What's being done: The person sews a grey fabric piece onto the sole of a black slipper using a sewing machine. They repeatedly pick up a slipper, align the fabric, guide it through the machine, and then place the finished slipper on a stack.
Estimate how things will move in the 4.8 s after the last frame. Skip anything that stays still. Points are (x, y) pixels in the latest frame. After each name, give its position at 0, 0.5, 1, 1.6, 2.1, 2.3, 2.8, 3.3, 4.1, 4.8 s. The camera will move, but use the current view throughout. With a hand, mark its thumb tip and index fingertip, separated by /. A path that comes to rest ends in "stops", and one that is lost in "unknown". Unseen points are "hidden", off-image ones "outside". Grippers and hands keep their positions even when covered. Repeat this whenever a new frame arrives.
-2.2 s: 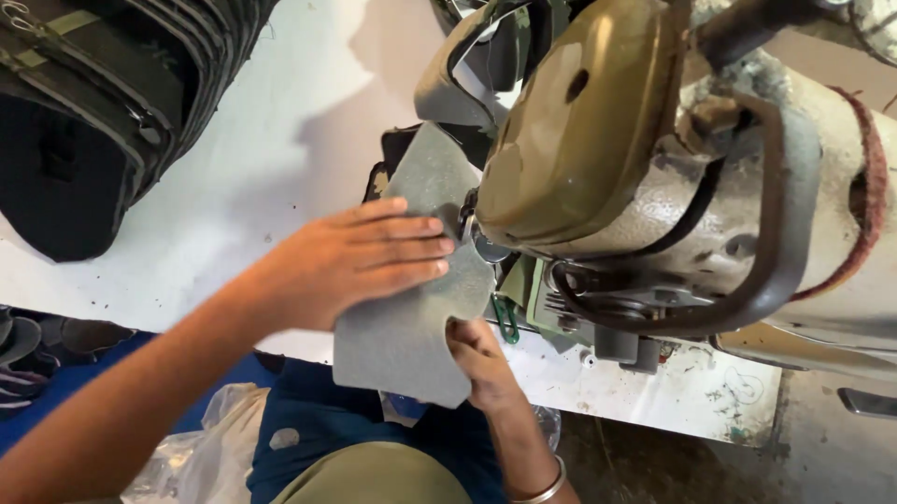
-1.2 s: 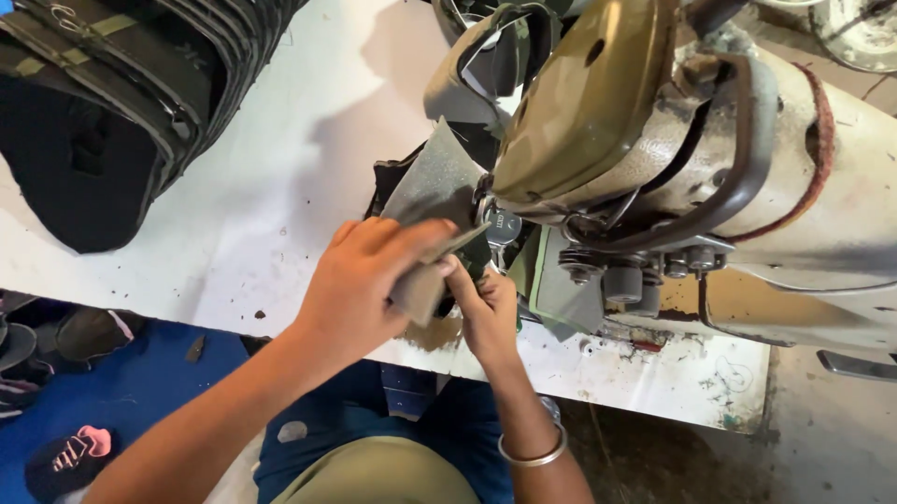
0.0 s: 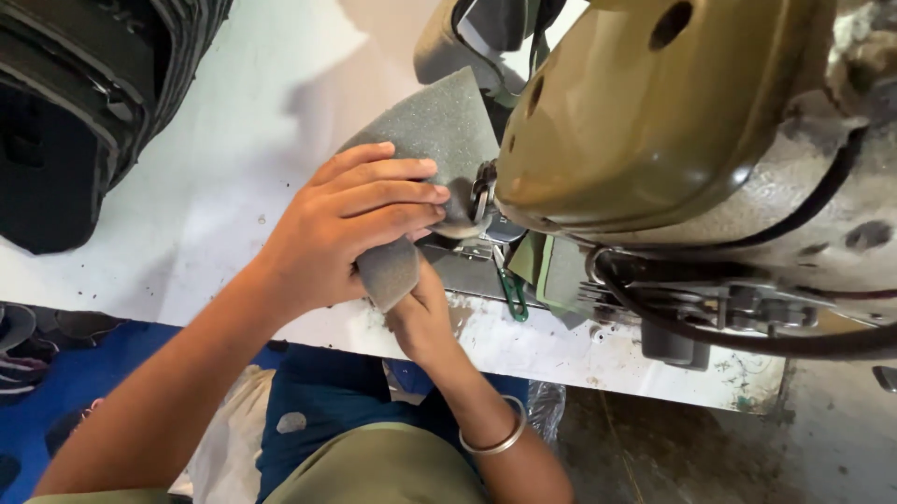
grey fabric piece: (428, 154) (406, 178) (418, 148) (414, 210) (426, 211) (431, 191) (442, 169) (447, 137) (402, 155) (410, 179)
black slipper upper: hidden (460, 257) (472, 265) (485, 274) (378, 262) (375, 234) (370, 194) (349, 188) (367, 187) (393, 238)
left hand: (416, 238)/(433, 221) (425, 273)/(441, 244) (446, 242)/(464, 205) (421, 297)/(443, 262) (486, 300)/(498, 264) (471, 286)/(490, 247) (441, 279)/(458, 240) (433, 239)/(454, 215) (447, 244)/(455, 216) (471, 263)/(474, 214)
right hand: (382, 282)/(371, 260) (413, 288)/(410, 260) (430, 276)/(426, 246) (461, 272)/(463, 249) (494, 274)/(514, 250) (481, 278)/(506, 252) (440, 289)/(449, 247) (403, 249)/(387, 237) (435, 267)/(417, 252) (474, 291)/(477, 258)

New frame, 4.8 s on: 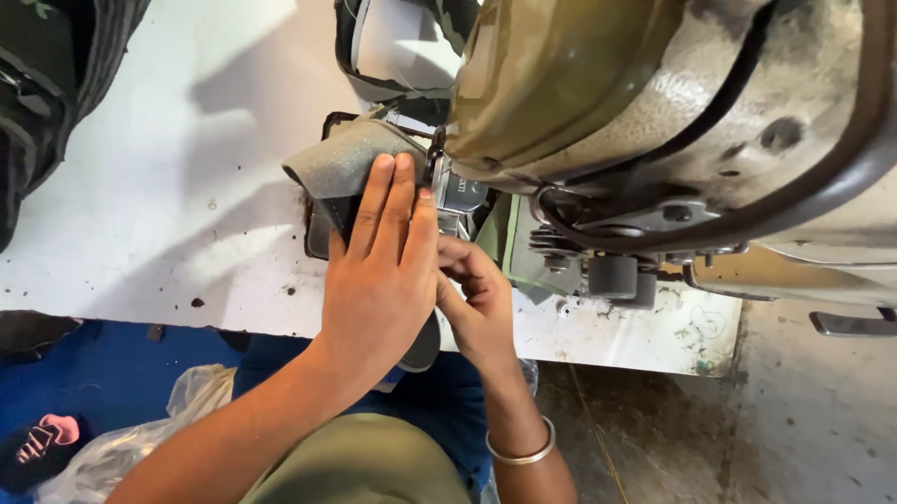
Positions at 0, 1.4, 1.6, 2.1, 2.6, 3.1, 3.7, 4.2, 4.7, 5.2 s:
grey fabric piece: (350, 161) (343, 138) (323, 127) (404, 14) (407, 39) stops
black slipper upper: (341, 224) (392, 303) (394, 297) (331, 150) (420, 117) stops
grey fabric piece: (533, 259) (533, 259) (533, 259) (533, 259) (533, 259) (542, 280) (375, 404) (413, 378) (408, 416) (414, 461)
black slipper upper: outside outside outside outside outside outside outside outside outside (263, 303)
grey-lined black slipper upper: (399, 49) (399, 49) (399, 49) outside outside outside hidden hidden hidden hidden
left hand: (421, 243)/(419, 194) (423, 216)/(407, 197) (424, 215)/(400, 150) (360, 159)/(440, 82) (360, 157)/(337, 94) (351, 370)/(326, 325) (373, 374)/(384, 355) outside (45, 327)/outside (290, 455)/(307, 425)

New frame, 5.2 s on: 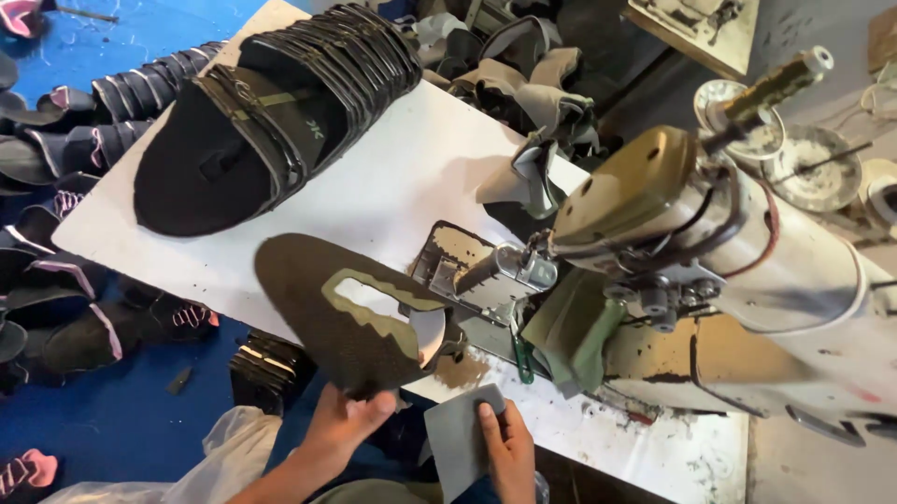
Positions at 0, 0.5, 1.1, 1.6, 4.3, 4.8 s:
grey fabric piece: (460, 438) (443, 450) (439, 449) (456, 445) (500, 290) (519, 304)
black slipper upper: (350, 315) (376, 329) (387, 344) (397, 344) (436, 230) (450, 245)
left hand: (387, 393)/(396, 382) (416, 416)/(419, 396) (404, 422)/(426, 399) (435, 435)/(445, 410) (494, 264)/(497, 250) (486, 304)/(475, 261)
right hand: (484, 408)/(476, 409) (468, 429)/(463, 418) (462, 413)/(463, 423) (465, 409)/(485, 398) unknown

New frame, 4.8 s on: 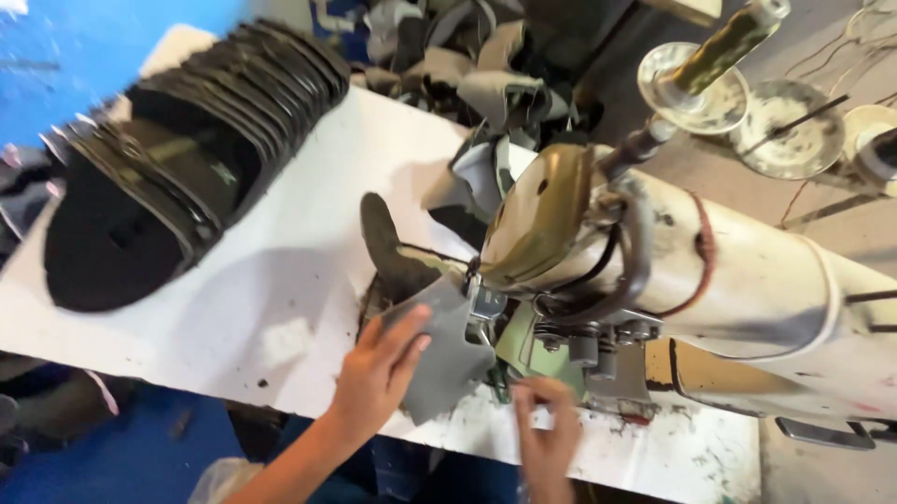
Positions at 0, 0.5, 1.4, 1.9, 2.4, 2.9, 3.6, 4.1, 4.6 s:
grey fabric piece: (442, 350) (451, 335) (430, 354) (426, 351) (401, 333) (405, 309) (417, 283) (413, 276) (411, 246)
black slipper upper: (397, 266) (405, 251) (397, 271) (380, 258) (381, 243) (365, 268) (377, 258) (382, 244) hidden
left hand: (421, 343)/(397, 299) (431, 332)/(436, 301) (403, 391)/(438, 362) (417, 381)/(441, 348) (393, 324)/(431, 298) (388, 392)/(406, 368) (419, 357)/(429, 335) (406, 335)/(423, 316) (406, 297)/(415, 286)
right hand: (539, 394)/(548, 388) (471, 399)/(474, 403) (494, 390)/(458, 367) (475, 409)/(457, 365) (439, 400)/(427, 359) (409, 386)/(411, 381) (439, 343)/(425, 343) (384, 379)/(379, 378) (359, 348)/(349, 342)

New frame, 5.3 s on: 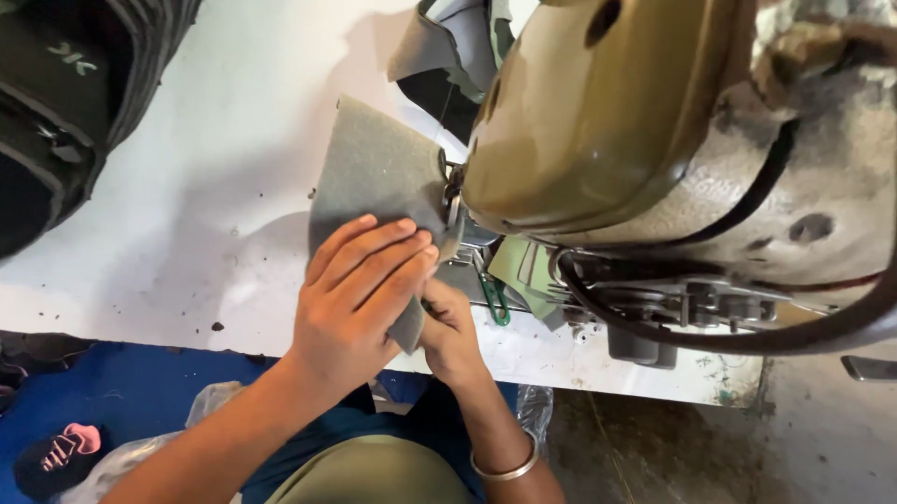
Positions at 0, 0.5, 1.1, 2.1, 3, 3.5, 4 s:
grey fabric piece: (381, 189) (377, 158) (402, 237) (411, 176) (398, 156) (381, 172) (372, 168)
black slipper upper: hidden hidden (493, 273) (327, 200) (374, 204) (425, 354) (426, 332)
left hand: (413, 285)/(432, 253) (419, 254)/(436, 215) (440, 329)/(455, 299) (410, 279)/(426, 246) (432, 245)/(447, 216) (439, 256)/(444, 222) (442, 233)/(431, 234)
right hand: (406, 302)/(394, 298) (405, 282)/(395, 261) (471, 291)/(472, 261) (396, 287)/(409, 235) (408, 286)/(394, 277) (440, 289)/(425, 266) (781, 339)/(824, 344)

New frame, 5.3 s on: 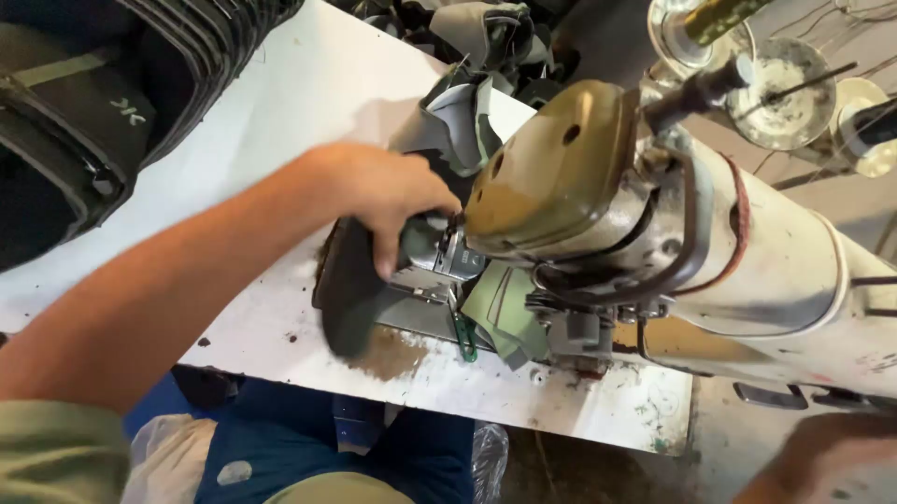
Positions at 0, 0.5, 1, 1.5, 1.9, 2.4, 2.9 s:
grey fabric piece: (421, 231) (415, 124) (412, 159) stops
black slipper upper: (357, 287) (464, 136) (437, 215) stops
grey fabric piece: hidden hidden (594, 341) (412, 404) (424, 415) (430, 398) (423, 396)
bunch of black slipper uppers: (63, 154) (63, 154) (63, 154) (63, 154) (63, 154) (91, 175) (129, 148)
left hand: (390, 264)/(451, 203) (411, 192)/(405, 136) (335, 334)/(313, 292) (407, 465)/(410, 412) (395, 461)/(390, 427) (55, 117)/(41, 103) (123, 89)/(23, 54)

